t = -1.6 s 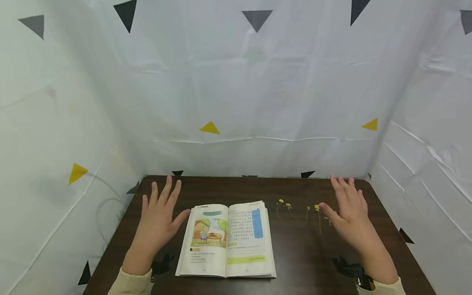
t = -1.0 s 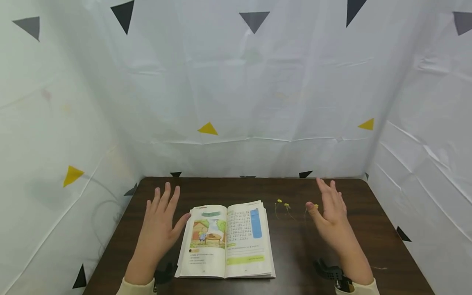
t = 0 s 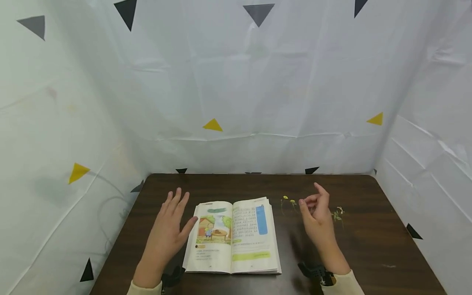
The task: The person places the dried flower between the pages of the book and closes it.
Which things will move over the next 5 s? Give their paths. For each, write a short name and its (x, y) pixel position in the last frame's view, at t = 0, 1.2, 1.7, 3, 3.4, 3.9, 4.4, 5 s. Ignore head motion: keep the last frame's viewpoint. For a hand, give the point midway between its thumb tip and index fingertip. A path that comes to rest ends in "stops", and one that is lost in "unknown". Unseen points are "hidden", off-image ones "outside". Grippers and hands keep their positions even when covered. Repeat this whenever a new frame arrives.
small yellow dried flower: (284, 200) (284, 200) (284, 200) (282, 201) (280, 204) (277, 207) (277, 206) (282, 210)
left hand: (196, 204) (248, 246) stops
right hand: (305, 191) (285, 211) (283, 212) (282, 210) (285, 214) (285, 215) (286, 218) (282, 220)

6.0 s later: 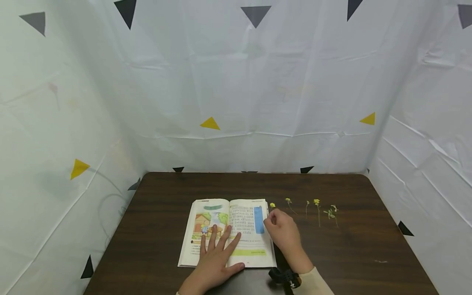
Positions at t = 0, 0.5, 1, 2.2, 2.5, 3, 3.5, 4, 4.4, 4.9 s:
small yellow dried flower: (271, 207) (258, 206) (249, 206) (239, 215) (239, 216) (237, 218) (237, 214) stops
left hand: (244, 243) (245, 243) (244, 244) (240, 243) (240, 244) (235, 239) (236, 239) (237, 240) (240, 241) (242, 244)
right hand: (268, 217) (255, 217) (244, 215) (238, 220) (236, 221) (239, 219) (235, 219) (233, 222) (235, 222) (235, 228)

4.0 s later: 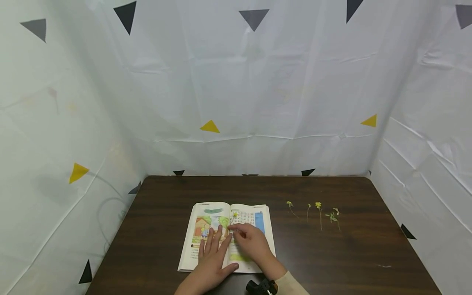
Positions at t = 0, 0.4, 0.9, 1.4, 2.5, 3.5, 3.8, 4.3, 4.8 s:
right hand: (233, 226) (235, 225) (236, 232) (249, 233) (266, 251) (261, 242) (252, 245) (244, 255) (244, 259)

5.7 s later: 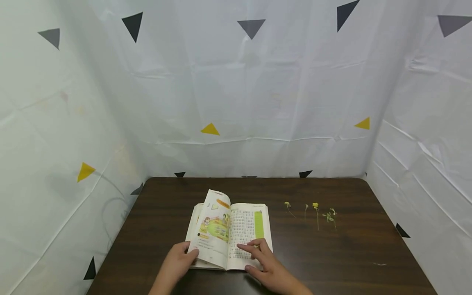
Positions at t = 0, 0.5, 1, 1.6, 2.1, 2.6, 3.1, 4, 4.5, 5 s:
left hand: (202, 247) (194, 242) (205, 246) (232, 244) (246, 251) stops
right hand: (244, 251) (244, 253) (244, 251) (245, 249) (244, 251) (244, 252) (244, 252) (271, 247) (308, 228) (316, 224)

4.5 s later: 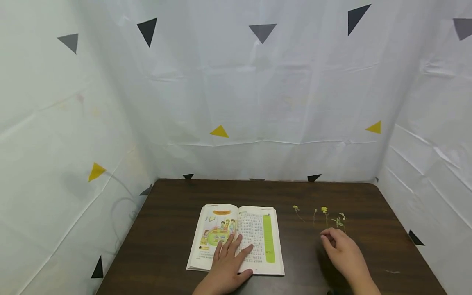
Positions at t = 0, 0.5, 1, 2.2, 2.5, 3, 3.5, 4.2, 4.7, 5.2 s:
long-stemmed yellow dried flower: (325, 215) (325, 215) (322, 215) (322, 228) (318, 232) (319, 229) (322, 227) (324, 228) (325, 228) (297, 222)
right hand: (317, 232) (326, 229) (323, 233) (326, 236) (326, 238) (326, 237) (329, 235) (327, 232) (327, 230) (301, 224)

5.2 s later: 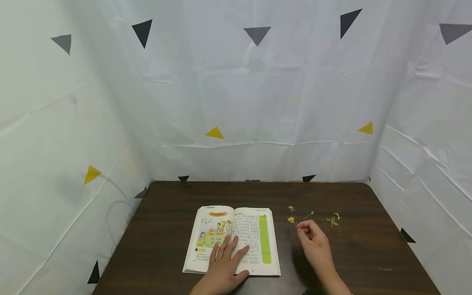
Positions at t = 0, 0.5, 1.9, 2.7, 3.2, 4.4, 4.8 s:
long-stemmed yellow dried flower: (293, 222) (256, 225) (235, 235) (235, 236) (234, 234) stops
left hand: (250, 255) (251, 255) (240, 246) (238, 249) (241, 247) stops
right hand: (296, 224) (261, 227) (239, 238) (240, 239) (239, 238) (269, 252) (269, 255)

